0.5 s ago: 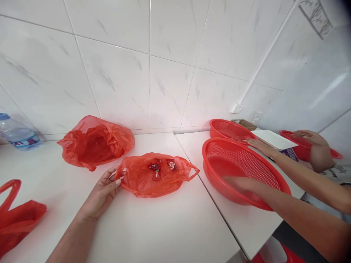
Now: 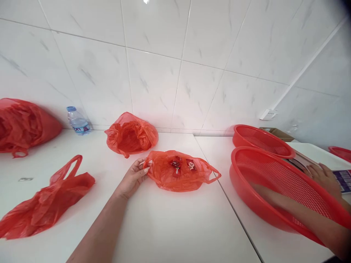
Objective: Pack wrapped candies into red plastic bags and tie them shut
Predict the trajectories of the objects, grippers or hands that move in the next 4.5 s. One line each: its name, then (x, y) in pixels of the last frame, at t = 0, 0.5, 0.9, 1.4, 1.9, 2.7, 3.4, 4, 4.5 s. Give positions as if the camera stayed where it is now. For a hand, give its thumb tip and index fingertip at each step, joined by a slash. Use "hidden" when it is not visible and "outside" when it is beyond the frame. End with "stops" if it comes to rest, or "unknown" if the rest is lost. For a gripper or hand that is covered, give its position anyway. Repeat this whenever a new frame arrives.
red plastic bag for candies: (178, 171) (179, 171) (174, 172) (178, 171) (180, 169) (182, 158) (175, 165) (183, 165) (184, 166)
handful of dark red wrapped candies: (180, 165) (180, 165) (180, 165) (180, 165) (180, 165) (182, 158) (175, 160) (177, 162) (178, 163)
orange-red wrapped candy: hidden hidden (189, 165) (182, 173) (182, 173) (177, 172) (173, 171) stops
left hand: (148, 168)/(149, 159) (148, 169)/(148, 159) (148, 169)/(147, 159) (149, 169)/(149, 159) (148, 169)/(148, 159) (164, 157)/(164, 150) (151, 166)/(152, 159) (147, 165)/(149, 159) (147, 167)/(149, 163)

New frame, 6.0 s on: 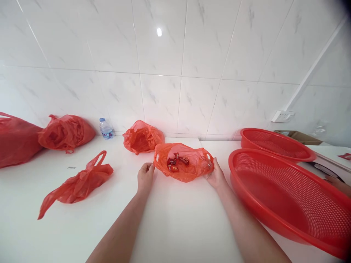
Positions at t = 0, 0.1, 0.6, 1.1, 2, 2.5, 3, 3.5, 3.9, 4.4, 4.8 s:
left hand: (155, 166)/(155, 168) (154, 165)/(155, 168) (151, 163)/(154, 162) (162, 161)/(156, 156) (170, 164)/(169, 155) (167, 171)/(175, 156) (175, 174)/(174, 155) (174, 178)/(172, 156) (171, 164)/(172, 159) (168, 165)/(173, 161) (172, 169)/(168, 158)
right hand: (214, 158)/(207, 158) (213, 158)/(206, 157) (209, 160)/(204, 157) (211, 158)/(209, 158) (187, 167)/(182, 163) (187, 180)/(190, 159) (194, 163)/(192, 159) (196, 163)/(192, 160) (190, 165)/(186, 159) (191, 162)/(192, 155) (192, 160)/(190, 156)

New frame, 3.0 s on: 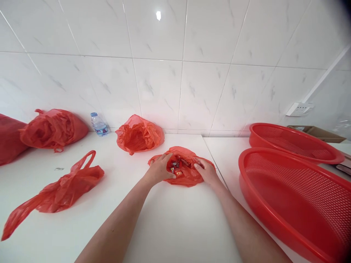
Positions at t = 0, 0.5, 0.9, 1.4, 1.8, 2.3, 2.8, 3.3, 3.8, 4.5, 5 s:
left hand: (174, 176)/(173, 154) (174, 181)/(171, 156) (169, 166)/(171, 160) (167, 166)/(172, 162) (171, 170)/(166, 158) (171, 172)/(165, 154) unknown
right hand: (196, 164)/(193, 159) (198, 164)/(194, 160) (191, 168)/(187, 160) (193, 163)/(194, 155) (193, 161)/(192, 155) (198, 160)/(193, 161) (199, 160)/(194, 155) (190, 164)/(190, 156) (190, 161)/(186, 160) (193, 160)/(189, 155) (187, 165)/(187, 158)

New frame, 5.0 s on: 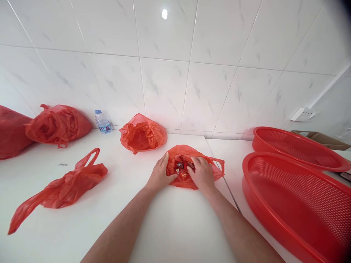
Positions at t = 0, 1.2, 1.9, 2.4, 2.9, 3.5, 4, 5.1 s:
handful of dark red wrapped candies: (180, 164) (180, 164) (180, 164) (180, 164) (184, 163) (182, 165) (182, 165) (189, 159)
orange-red wrapped candy: (184, 175) hidden hidden hidden (193, 163) (190, 175) stops
right hand: (191, 166)/(191, 159) (185, 177)/(181, 175) (187, 168)/(185, 163) (182, 175)/(179, 172) (192, 165)/(193, 159) (193, 168)/(191, 169) (191, 171)/(193, 169) (188, 160)/(190, 159)

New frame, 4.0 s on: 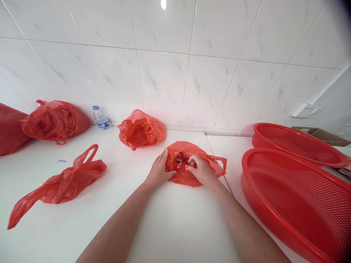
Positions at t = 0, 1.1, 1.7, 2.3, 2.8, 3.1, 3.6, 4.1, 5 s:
red plastic bag for candies: (189, 164) (189, 164) (189, 164) (190, 168) (192, 151) (185, 174) (180, 175) (183, 155) (175, 167)
handful of dark red wrapped candies: (181, 161) (188, 155) (184, 163) (184, 163) (181, 173) (178, 194) hidden hidden hidden
left hand: (174, 171)/(167, 149) (174, 172)/(167, 149) (174, 169)/(166, 148) (165, 159)/(160, 152) (148, 91)/(141, 75) (149, 107)/(140, 86) (160, 181)/(165, 153) (160, 144)/(160, 139) (164, 164)/(164, 156)
right hand: (190, 167)/(192, 166) (188, 156)/(189, 155) (205, 160)/(201, 162) (219, 175)/(227, 165) (260, 117)/(261, 125) (254, 132)/(251, 124) (203, 167)/(213, 147) (210, 140)/(208, 138) (194, 151)/(190, 166)

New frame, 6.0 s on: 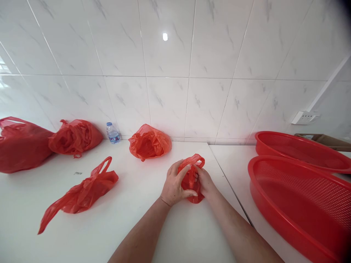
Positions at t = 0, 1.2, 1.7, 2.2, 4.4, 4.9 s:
left hand: (198, 193)/(190, 168) (183, 176)/(182, 179) (175, 171)/(174, 175) (177, 171)/(171, 161) unknown
right hand: (193, 165)/(196, 174) (191, 175)/(187, 173) (202, 166)/(202, 162) (197, 171)/(196, 170) (187, 179)/(184, 178) (186, 180)/(184, 180)

